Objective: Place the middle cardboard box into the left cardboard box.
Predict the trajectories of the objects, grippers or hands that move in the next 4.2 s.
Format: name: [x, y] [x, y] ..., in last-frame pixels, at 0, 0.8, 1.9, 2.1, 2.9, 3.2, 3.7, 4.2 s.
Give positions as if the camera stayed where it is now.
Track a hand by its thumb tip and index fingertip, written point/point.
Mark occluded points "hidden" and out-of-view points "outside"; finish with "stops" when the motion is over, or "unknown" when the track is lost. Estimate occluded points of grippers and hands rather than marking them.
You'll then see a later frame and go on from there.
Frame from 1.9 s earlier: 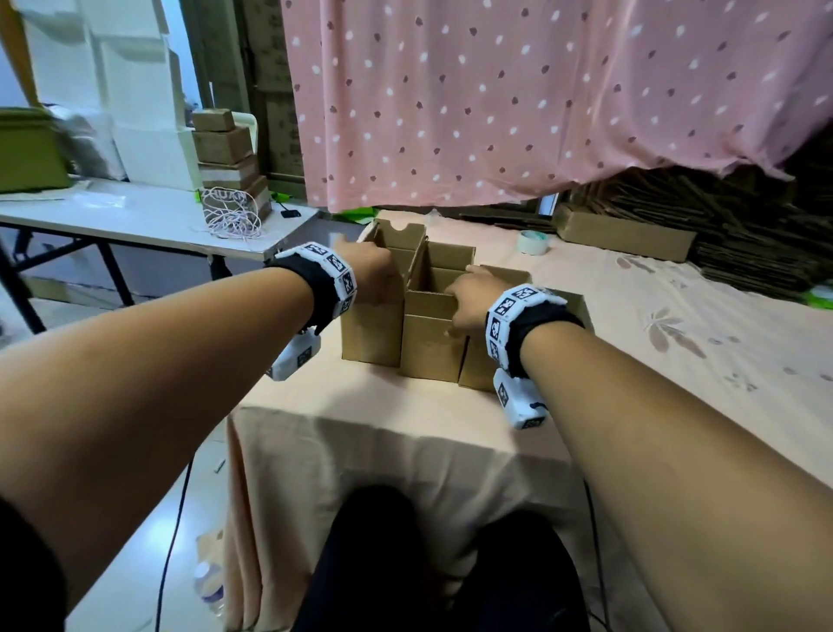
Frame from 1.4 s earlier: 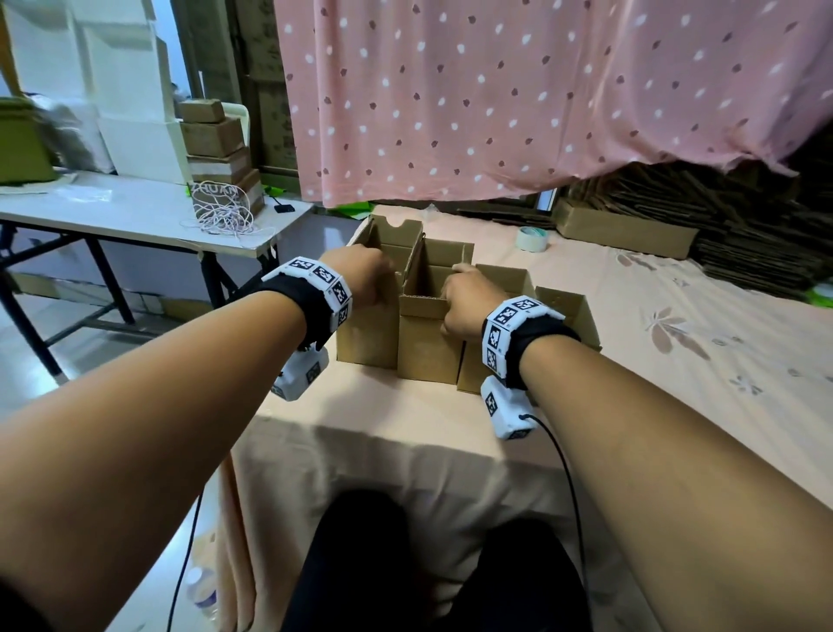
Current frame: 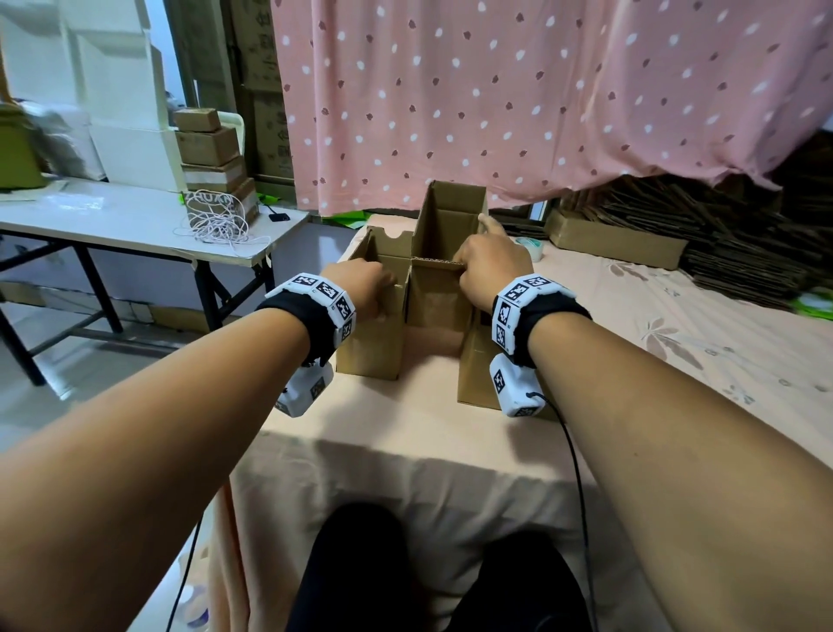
large open cardboard box: [376, 315] [380, 315] [376, 331] [377, 330] [377, 327] [375, 330] [385, 322] [393, 330]
medium open cardboard box with torn tape mark: [445, 258] [443, 184] [392, 194] [399, 197] [405, 214] [392, 223] [371, 221] [390, 234]
left hand: [380, 312]/[381, 293] [381, 312]/[385, 288] [381, 311]/[388, 291] [382, 308]/[391, 287] [372, 299]/[363, 275] [401, 288]/[330, 228] [390, 272]/[337, 254] [356, 270]/[330, 257]
right hand: [476, 275]/[453, 275] [477, 218]/[466, 214] [414, 211]/[407, 209] [417, 216]/[413, 213] [425, 235]/[415, 231] [408, 235]/[401, 240] [357, 210]/[367, 201] [475, 186]/[466, 194]

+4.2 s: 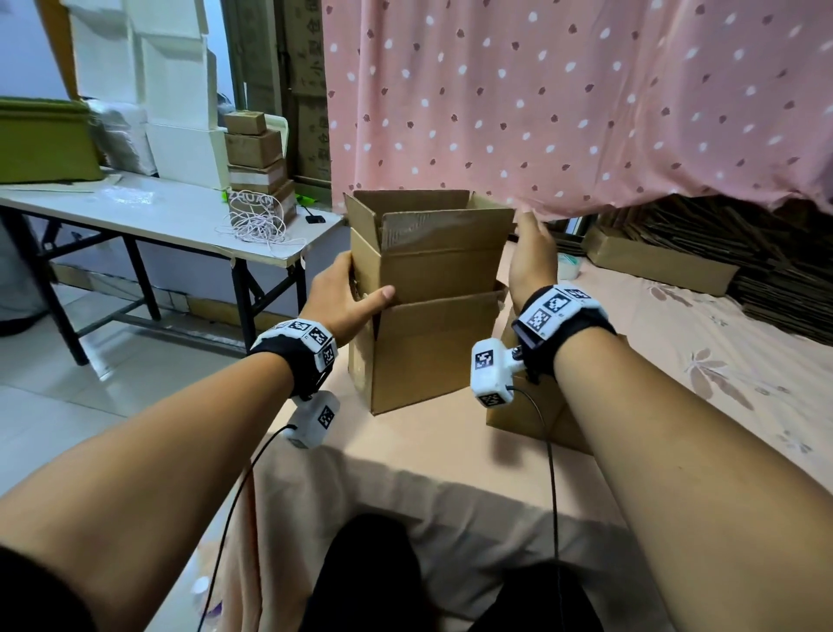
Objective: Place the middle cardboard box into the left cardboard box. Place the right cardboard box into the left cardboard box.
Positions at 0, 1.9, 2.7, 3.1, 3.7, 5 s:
medium open cardboard box with torn tape mark: [429, 250] [429, 264] [430, 273] [427, 274] stops
left hand: [393, 286]/[366, 269] [358, 217]/[382, 223] [361, 239]/[386, 239] [357, 252]/[379, 243] [356, 263]/[372, 252] [358, 273]/[368, 285]
right hand: [521, 207]/[510, 213] [489, 231]/[480, 246] [490, 250]/[486, 254] [491, 250]/[475, 248] [490, 260]/[469, 257] [485, 268]/[475, 256]

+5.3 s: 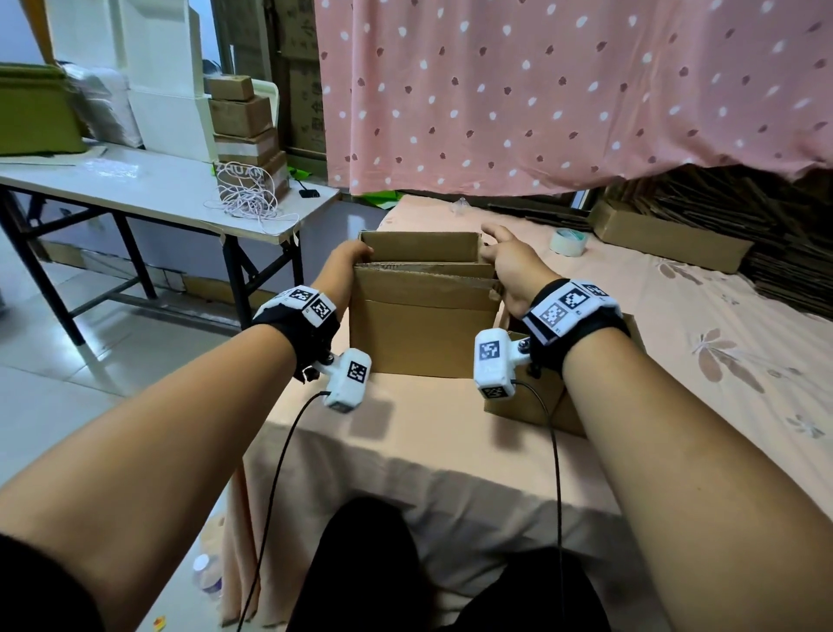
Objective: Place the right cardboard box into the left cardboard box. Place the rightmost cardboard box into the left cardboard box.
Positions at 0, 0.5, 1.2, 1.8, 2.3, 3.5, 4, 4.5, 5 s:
large open cardboard box: [424, 321] [401, 313] [398, 309] [396, 310] [411, 312] [448, 312] [432, 313] stops
medium open cardboard box with torn tape mark: [424, 257] [401, 252] [405, 252] [405, 251] [407, 252] [457, 255] [438, 251] stops
smaller open cardboard box: [525, 373] [525, 373] [525, 373] [525, 373] [525, 373] [525, 373] [525, 373] [525, 373] [508, 333]
left hand: [371, 253]/[375, 259] [346, 259]/[348, 259] [328, 252]/[341, 224] [333, 255]/[346, 228] [345, 242]/[345, 228] [478, 274]/[440, 307] [470, 265]/[438, 299] [469, 256]/[440, 299] [476, 273]/[443, 294]
right hand: [484, 256]/[478, 225] [473, 266]/[472, 225] [476, 264]/[475, 256] [473, 261]/[470, 259] [490, 248]/[483, 265] [496, 285]/[500, 294] [491, 274]/[492, 285] [505, 268]/[512, 281] [482, 305]/[496, 310]

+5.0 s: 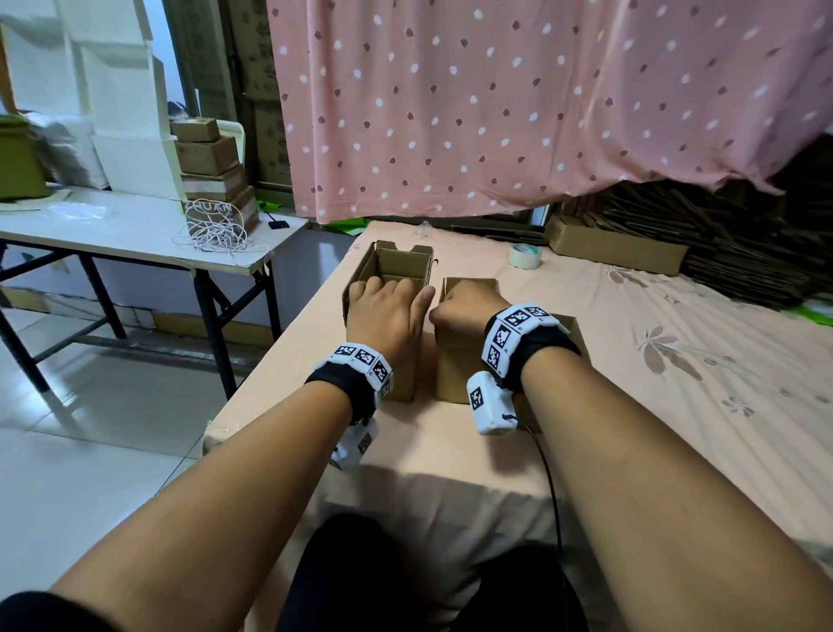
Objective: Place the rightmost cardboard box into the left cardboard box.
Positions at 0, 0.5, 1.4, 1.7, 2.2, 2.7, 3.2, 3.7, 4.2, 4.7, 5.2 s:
large open cardboard box: [393, 326] [393, 323] [390, 335] [389, 334] [391, 336] [391, 333] [388, 335] [391, 338] [390, 331] [397, 332] [406, 342]
smaller open cardboard box: [465, 341] [467, 340] [402, 212] [386, 218] [402, 226] [404, 262] [395, 267] [395, 262] [407, 253] [408, 253] [416, 255]
left hand: [428, 289]/[402, 310] [439, 299]/[402, 321] [430, 300]/[396, 307] [419, 296]/[396, 305] [423, 298]/[397, 300] [427, 305]/[391, 315] [410, 297]/[393, 316] [431, 314]/[401, 312] [421, 320]/[395, 316] [389, 298]/[365, 312] [378, 294]/[357, 309]
right hand: [436, 317]/[449, 321] [459, 325]/[454, 334] [419, 210]/[417, 208] [410, 191]/[412, 190] [426, 170]/[426, 187] [426, 218]/[422, 227] [408, 238]/[404, 249] [399, 241]/[398, 252] [483, 223]/[484, 223] [467, 234]/[454, 249] [483, 237]/[468, 281]

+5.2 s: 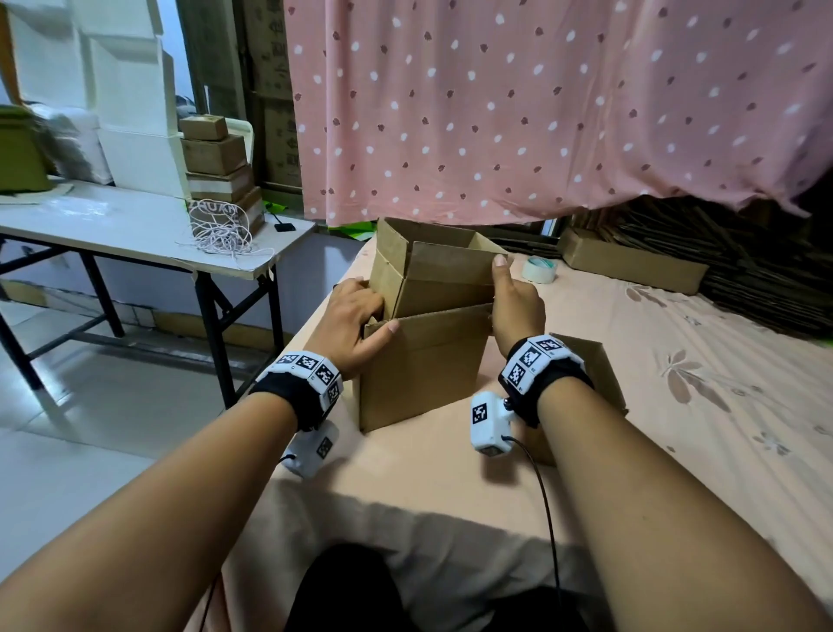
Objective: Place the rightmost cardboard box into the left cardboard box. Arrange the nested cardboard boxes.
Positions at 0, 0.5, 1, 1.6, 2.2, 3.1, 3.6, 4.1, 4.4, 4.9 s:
large open cardboard box: [422, 365] [414, 369] [408, 375] stops
smaller open cardboard box: [437, 274] [441, 275] [422, 278] [419, 269] [423, 275] [422, 283] [422, 289] [429, 293] [434, 297] [424, 299]
left hand: [395, 314]/[370, 328] [380, 315]/[383, 277] [402, 276]/[382, 243] [403, 224]/[382, 219] [377, 213]/[383, 226] [354, 213]/[390, 225] [362, 230]/[385, 254] [384, 244]/[395, 261] [397, 257]/[401, 263] [368, 264]/[367, 274]
right hand: [508, 255]/[489, 300] [495, 267]/[494, 296] [472, 243]/[474, 263] [471, 212]/[471, 237] [461, 227]/[464, 218] [492, 228]/[456, 219] [480, 244]/[451, 237] [483, 263]/[476, 266] [487, 269]/[480, 277] [474, 273]/[455, 270]

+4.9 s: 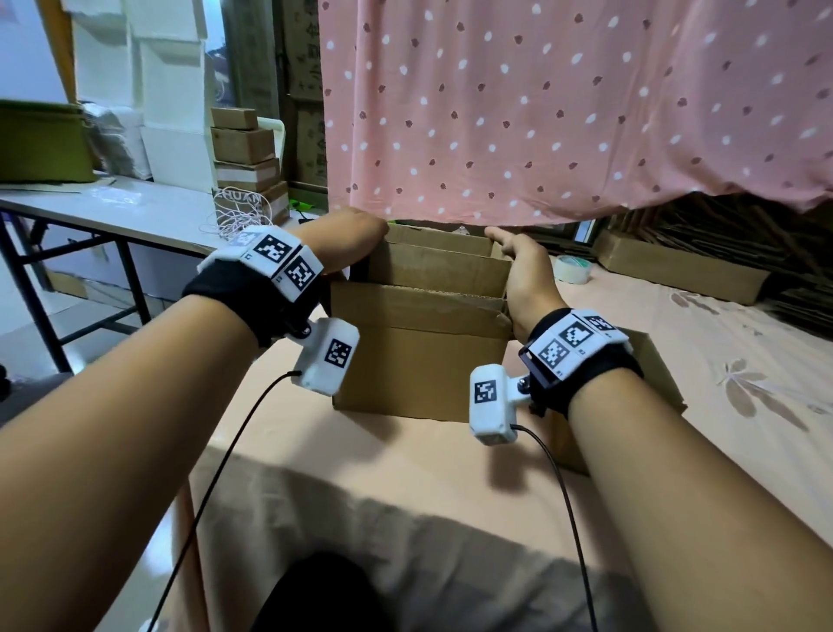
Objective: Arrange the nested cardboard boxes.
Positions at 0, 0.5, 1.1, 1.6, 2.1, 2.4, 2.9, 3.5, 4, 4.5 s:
smaller open cardboard box: [439, 265] [422, 269] [419, 268] [419, 271] stops
left hand: [378, 228]/[378, 243] [374, 228]/[391, 243] [358, 252]/[374, 239] [350, 259]/[363, 238] [347, 265]/[363, 248] [344, 266]/[360, 243] [346, 270]/[361, 243] [366, 274]/[363, 246] [354, 274]/[357, 247] [370, 264]/[356, 243]
right hand: [497, 229]/[477, 238] [503, 236]/[485, 233] [487, 245]/[466, 265] [486, 252]/[469, 260] [485, 255]/[467, 260] [485, 260]/[463, 265] [485, 274]/[474, 250] [484, 286]/[474, 250] [486, 291]/[477, 251] [483, 287]/[481, 263]

